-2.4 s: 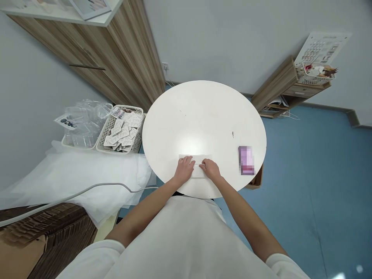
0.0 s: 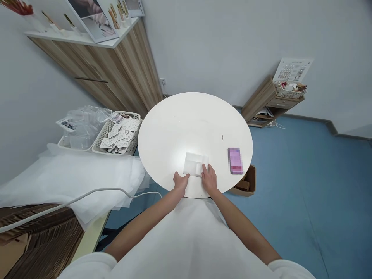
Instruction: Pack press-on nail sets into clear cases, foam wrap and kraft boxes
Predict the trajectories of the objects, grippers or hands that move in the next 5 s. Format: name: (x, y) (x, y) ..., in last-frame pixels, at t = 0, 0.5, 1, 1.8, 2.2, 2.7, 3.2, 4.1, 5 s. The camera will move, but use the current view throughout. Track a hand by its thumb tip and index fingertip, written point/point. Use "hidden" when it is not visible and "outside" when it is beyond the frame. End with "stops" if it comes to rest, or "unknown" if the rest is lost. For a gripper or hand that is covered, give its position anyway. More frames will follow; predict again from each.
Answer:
white foam-wrapped packet: (195, 164) (190, 166) (193, 168) (193, 168) (192, 176) (192, 174) (193, 167) (193, 168) (168, 150)
left hand: (187, 176)/(181, 169) (184, 174)/(184, 172) (191, 187)/(196, 179) (186, 181)/(194, 172) (187, 190)/(195, 180) (190, 177)/(189, 175) (188, 169)/(186, 166) (187, 170)/(182, 169) (163, 155)/(162, 153)
right hand: (204, 175)/(203, 166) (194, 178)/(195, 169) (196, 175)/(194, 170) (196, 175)/(195, 170) (193, 193)/(191, 178) (195, 178)/(194, 178) (196, 175)/(197, 167) (201, 175)/(201, 170) (172, 157)/(174, 151)

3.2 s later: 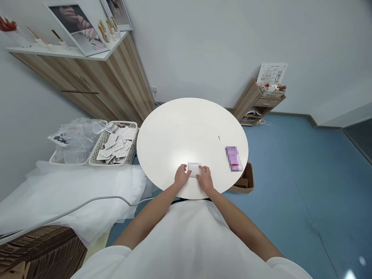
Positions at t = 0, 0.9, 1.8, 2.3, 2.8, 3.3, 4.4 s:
white foam-wrapped packet: (194, 169) (195, 169) (168, 154) (148, 141) stops
left hand: (190, 171)/(187, 168) (190, 172)/(184, 172) (164, 160)/(163, 158) (146, 149)/(145, 144) (148, 152)/(143, 145) (149, 179)/(148, 175) outside
right hand: (199, 176)/(199, 168) (203, 175)/(202, 171) (173, 161)/(174, 156) (152, 148)/(154, 143) (154, 150)/(158, 144) (161, 174)/(160, 172) outside

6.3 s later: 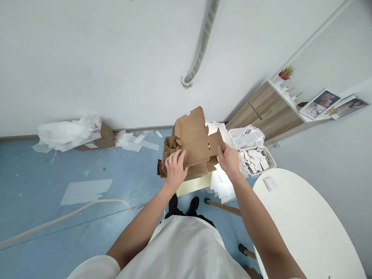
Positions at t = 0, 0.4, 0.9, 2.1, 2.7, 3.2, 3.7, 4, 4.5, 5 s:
brown kraft mailer box: (195, 144) (210, 147) (257, 179) (305, 271) (305, 253) (302, 252) (298, 251) (297, 253) (296, 253) (288, 246)
left hand: (186, 165)/(185, 153) (195, 176)/(181, 149) (234, 189)/(223, 171) (282, 244)/(279, 240) (282, 234)/(280, 223) (273, 248)/(277, 253) (275, 246)/(279, 249) (271, 249)/(295, 246) (270, 253)/(292, 246) (263, 229)/(264, 216)
right hand: (219, 147)/(218, 145) (243, 150)/(239, 153) (292, 201)/(285, 196) outside outside (317, 278)/(317, 272) (309, 266)/(306, 259) (307, 272)/(302, 263) (276, 268)/(297, 256) (271, 263)/(294, 255)

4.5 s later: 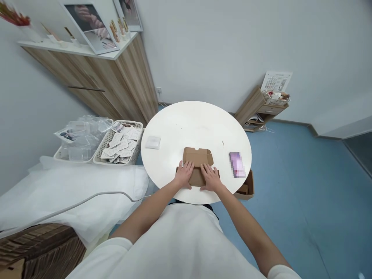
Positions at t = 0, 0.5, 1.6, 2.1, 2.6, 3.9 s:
left hand: (191, 189)/(196, 164) (176, 182)/(172, 171) (182, 173)/(182, 176) (188, 184)/(184, 166) (186, 193)/(188, 165) (190, 195)/(189, 167)
right hand: (201, 189)/(201, 166) (198, 190)/(200, 168) (198, 192)/(198, 168) (200, 192)/(201, 168) (210, 184)/(218, 170) (211, 179)/(212, 182)

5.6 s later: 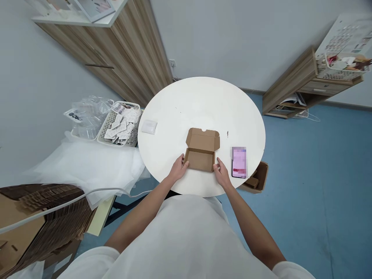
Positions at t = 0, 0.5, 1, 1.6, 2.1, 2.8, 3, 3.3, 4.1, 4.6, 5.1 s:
white foam-wrapped packet: (149, 126) (149, 126) (149, 126) (150, 130) (186, 153) (198, 168) (199, 169) (199, 171) (194, 167) stops
brown kraft mailer box: (201, 151) (202, 152) (202, 152) (202, 152) (202, 152) (202, 152) (202, 152) (202, 152) (201, 155) (199, 148) (198, 158)
left hand: (188, 162)/(184, 154) (167, 151)/(165, 144) (145, 129)/(142, 126) (150, 135)/(148, 130) (185, 159)/(185, 149) (194, 171)/(195, 166) (195, 173)/(196, 170) (199, 175)/(197, 170) (188, 146)/(190, 147) (184, 148)/(186, 144) (183, 158)/(187, 152)
right hand: (215, 165)/(218, 158) (208, 155)/(212, 148) (153, 131)/(159, 130) (157, 134)/(161, 132) (196, 161)/(197, 153) (203, 176)/(203, 169) (203, 177)/(202, 171) (202, 178)/(201, 173) (217, 150)/(215, 151) (215, 146)/(213, 142) (214, 159)/(211, 149)

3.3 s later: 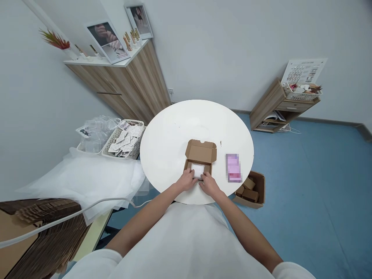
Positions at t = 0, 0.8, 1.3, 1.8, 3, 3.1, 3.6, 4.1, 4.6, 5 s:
white foam-wrapped packet: (198, 170) (193, 163) (193, 163) (193, 163) hidden hidden hidden hidden hidden hidden
brown kraft mailer box: (199, 161) (199, 162) (196, 155) (196, 165) (196, 171) (196, 171) (197, 172) (196, 165) stops
left hand: (197, 180)/(196, 176) (187, 155)/(188, 156) (183, 156)/(185, 152) (182, 164)/(186, 160) (182, 178)/(181, 172) (181, 180)/(182, 173) (187, 182)/(186, 171) (184, 166)/(184, 162) (184, 166)/(186, 162) (186, 167)/(185, 158)
right hand: (201, 184)/(199, 179) (212, 156)/(211, 158) (210, 152)/(208, 149) (211, 163)/(207, 155) (209, 182)/(211, 174) (208, 185)/(209, 174) (210, 181)/(212, 169) (212, 162)/(209, 159) (211, 161)/(208, 159) (212, 165)/(209, 160)

